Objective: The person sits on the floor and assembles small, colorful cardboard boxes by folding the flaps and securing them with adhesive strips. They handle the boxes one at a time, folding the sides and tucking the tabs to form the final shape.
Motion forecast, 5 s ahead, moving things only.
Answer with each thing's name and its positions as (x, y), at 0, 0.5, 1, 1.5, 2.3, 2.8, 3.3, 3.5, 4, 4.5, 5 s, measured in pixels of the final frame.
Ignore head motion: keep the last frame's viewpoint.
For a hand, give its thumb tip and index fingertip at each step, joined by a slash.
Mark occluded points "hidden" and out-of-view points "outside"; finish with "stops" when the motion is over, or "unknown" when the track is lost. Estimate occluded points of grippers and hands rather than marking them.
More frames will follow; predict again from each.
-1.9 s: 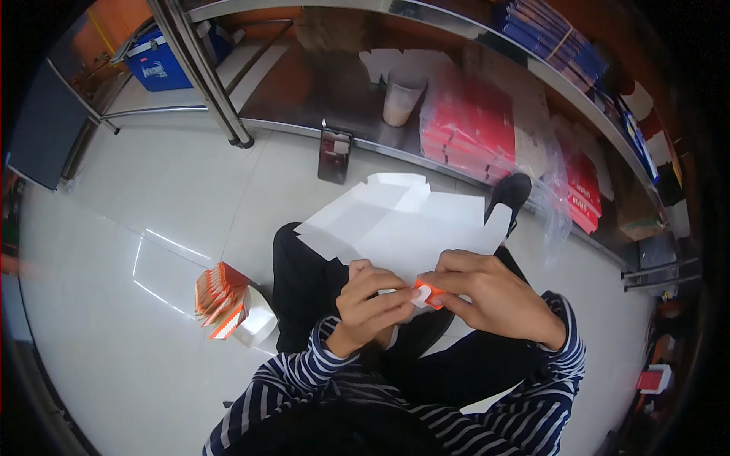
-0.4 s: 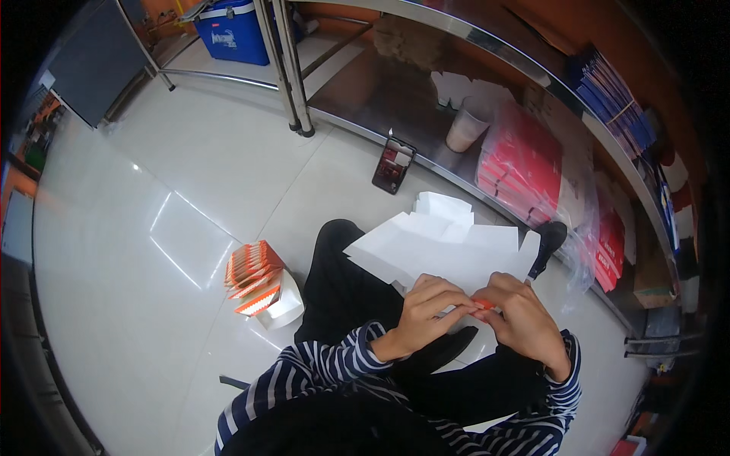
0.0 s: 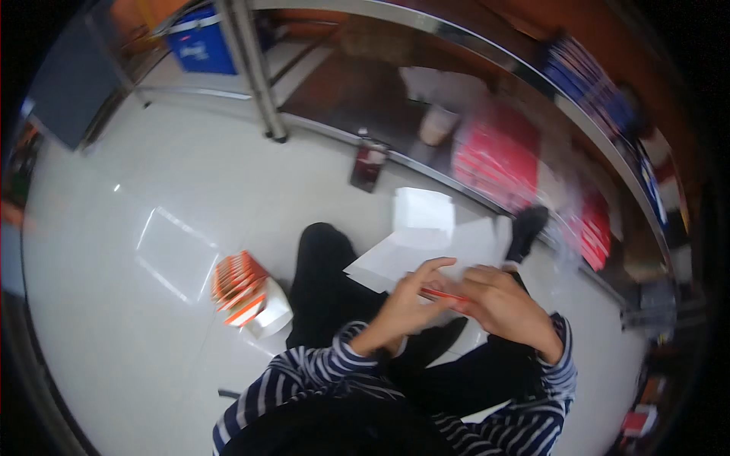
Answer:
colorful cardboard food box: (431, 262) (436, 258) (414, 267) (491, 257) (479, 229) (476, 226) (465, 223) (458, 243) (460, 248) (451, 239) (453, 256)
left hand: (455, 299)/(458, 272) (361, 251)/(405, 231) (405, 254)/(390, 214) (414, 312)/(433, 269) (440, 295)/(451, 271) (437, 294)/(449, 277) (439, 295)/(451, 279) (433, 298)/(448, 280) (418, 269)/(423, 243) (374, 240)/(385, 214) (434, 252)/(434, 241)
right hand: (460, 308)/(449, 289) (467, 233)/(471, 200) (443, 285)/(436, 264) (467, 329)/(450, 322) (469, 297)/(464, 291) (461, 300)/(458, 291) (458, 289)/(461, 271) (449, 290)/(449, 267) (450, 259)/(447, 239) (504, 243)/(506, 230) (479, 254)/(479, 246)

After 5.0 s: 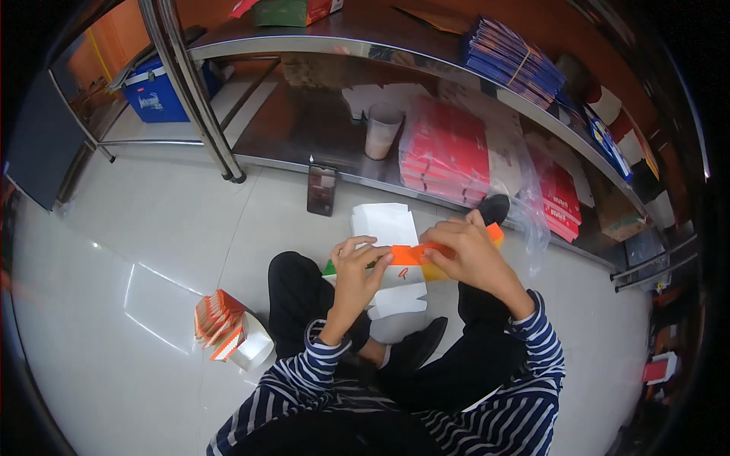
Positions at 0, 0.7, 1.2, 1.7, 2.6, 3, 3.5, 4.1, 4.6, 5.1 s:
colorful cardboard food box: (408, 262) (396, 248) (402, 249) (409, 260) (404, 276) (389, 234) (397, 236) (402, 233) (422, 252) (402, 285)
left hand: (390, 261)/(389, 251) (401, 260)/(405, 254) (409, 274)/(415, 265) (408, 279)/(403, 272) (401, 261)/(398, 246) (406, 276)/(409, 268) (405, 281)/(408, 273) (412, 274)/(415, 258) (385, 255)/(388, 242) (391, 254)/(390, 234)
right hand: (432, 255)/(430, 247) (424, 263)/(422, 256) (426, 268)/(427, 248) (431, 265)/(435, 220) (423, 238)/(423, 231) (421, 263)/(416, 256) (422, 272)/(418, 265) (429, 295)/(425, 281) (448, 232)/(453, 203) (411, 261)/(406, 237)

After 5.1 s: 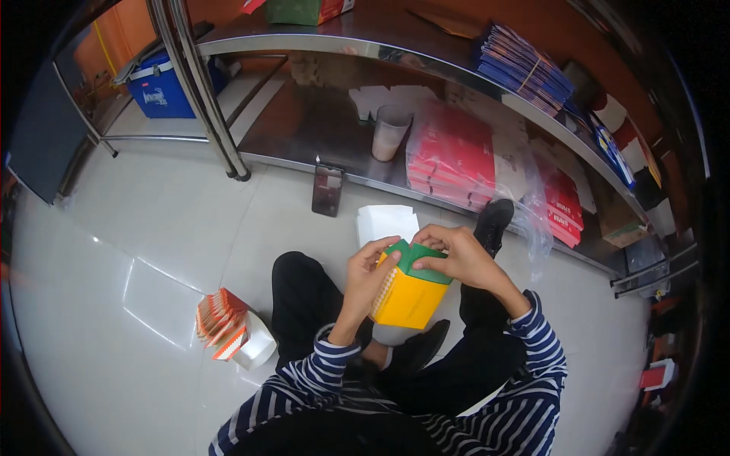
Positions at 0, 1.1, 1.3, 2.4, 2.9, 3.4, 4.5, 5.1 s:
colorful cardboard food box: (408, 287) (411, 215) (402, 218) (413, 237) (416, 233) (416, 234) (405, 246) (420, 250)
left hand: (398, 257)/(397, 236) (392, 284)/(409, 255) (388, 282)/(398, 250) (401, 278)/(403, 239) (402, 277)/(393, 229) (404, 273)/(388, 229) (355, 254)/(348, 220) (407, 285)/(406, 276)
right hand: (419, 264)/(414, 240) (421, 277)/(414, 268) (417, 271)/(412, 264) (417, 262)/(414, 234) (414, 260)/(416, 249) (414, 267)/(412, 251) (436, 252)/(427, 242) (426, 271)/(424, 266)

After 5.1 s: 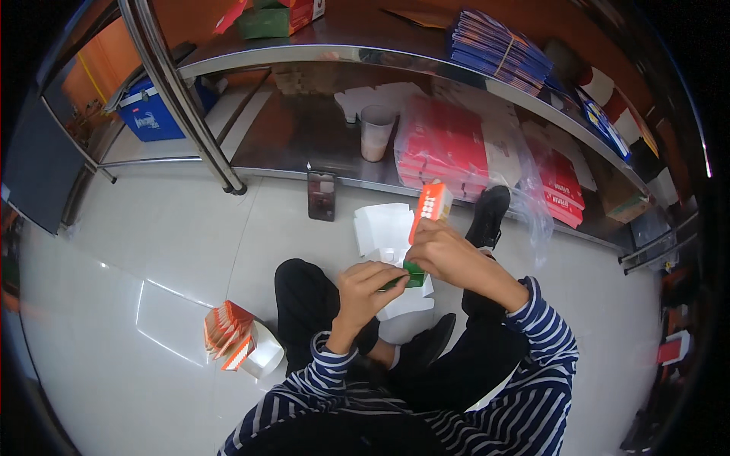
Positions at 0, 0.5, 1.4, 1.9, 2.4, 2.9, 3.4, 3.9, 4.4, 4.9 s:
colorful cardboard food box: (413, 245) (412, 242) (414, 249) (414, 248) (413, 248) (362, 267) (349, 280) (373, 333) (275, 370) (231, 370)
left hand: (403, 281)/(401, 273) (405, 283)/(402, 279) (415, 285)/(412, 279) (411, 284)/(411, 275) (413, 281)/(399, 256) (306, 239)/(326, 225) (331, 240)/(334, 229) (306, 363)/(257, 326) (238, 324)/(224, 314) (228, 320)/(221, 318)
right hand: (420, 266)/(418, 261) (416, 265)/(413, 261) (424, 266)/(419, 263) (423, 268)/(421, 265) (419, 279)/(417, 271) (433, 283)/(424, 280) (403, 249)/(395, 227) (395, 266)/(396, 264) (314, 327)/(296, 331) (257, 327)/(247, 330)

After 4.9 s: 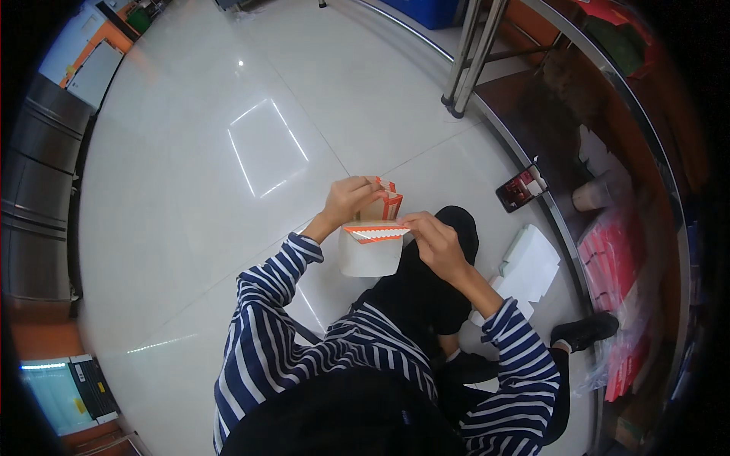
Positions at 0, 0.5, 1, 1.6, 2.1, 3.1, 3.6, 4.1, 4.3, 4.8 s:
colorful cardboard food box: (373, 245) (374, 239) (367, 229) (408, 246) (408, 246) (408, 246) hidden hidden hidden hidden
colorful cardboard food box: (522, 274) (522, 274) (522, 274) (522, 274) (581, 292) (684, 304) (645, 301) (648, 248) (639, 223) (642, 275)
left hand: (382, 197)/(377, 189) (379, 189)/(377, 186) (371, 199)/(373, 189) (488, 247)/(488, 251) (481, 307)/(481, 306) (487, 311)/(502, 291) (638, 314)/(668, 311) unknown
right hand: (415, 231)/(408, 225) (395, 235)/(397, 228) (343, 253)/(346, 240) (474, 295)/(486, 299) (472, 297)/(475, 300) (526, 317)/(530, 315) (643, 385)/(672, 378) unknown

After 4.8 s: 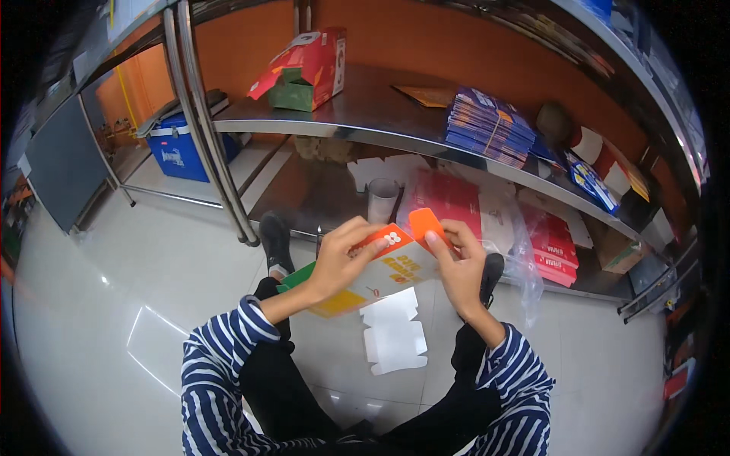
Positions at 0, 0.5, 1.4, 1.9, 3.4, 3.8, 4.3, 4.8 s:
colorful cardboard food box: (371, 268) (379, 267) (383, 226) (378, 217) (392, 265) (417, 247) (411, 240) (429, 241)
left hand: (383, 244)/(385, 230) (398, 255)/(396, 243) (395, 271)/(396, 266) (401, 265)/(392, 224) (384, 250)/(387, 235) (387, 276)/(399, 259) (387, 294)/(396, 270) (384, 287)/(383, 273)
right hand: (428, 237)/(431, 226) (424, 242)/(424, 234) (418, 267)/(408, 256) (410, 273)/(408, 264) (415, 267)/(413, 259) (409, 274)/(407, 265) (404, 282)/(399, 274) (397, 279)/(399, 275)

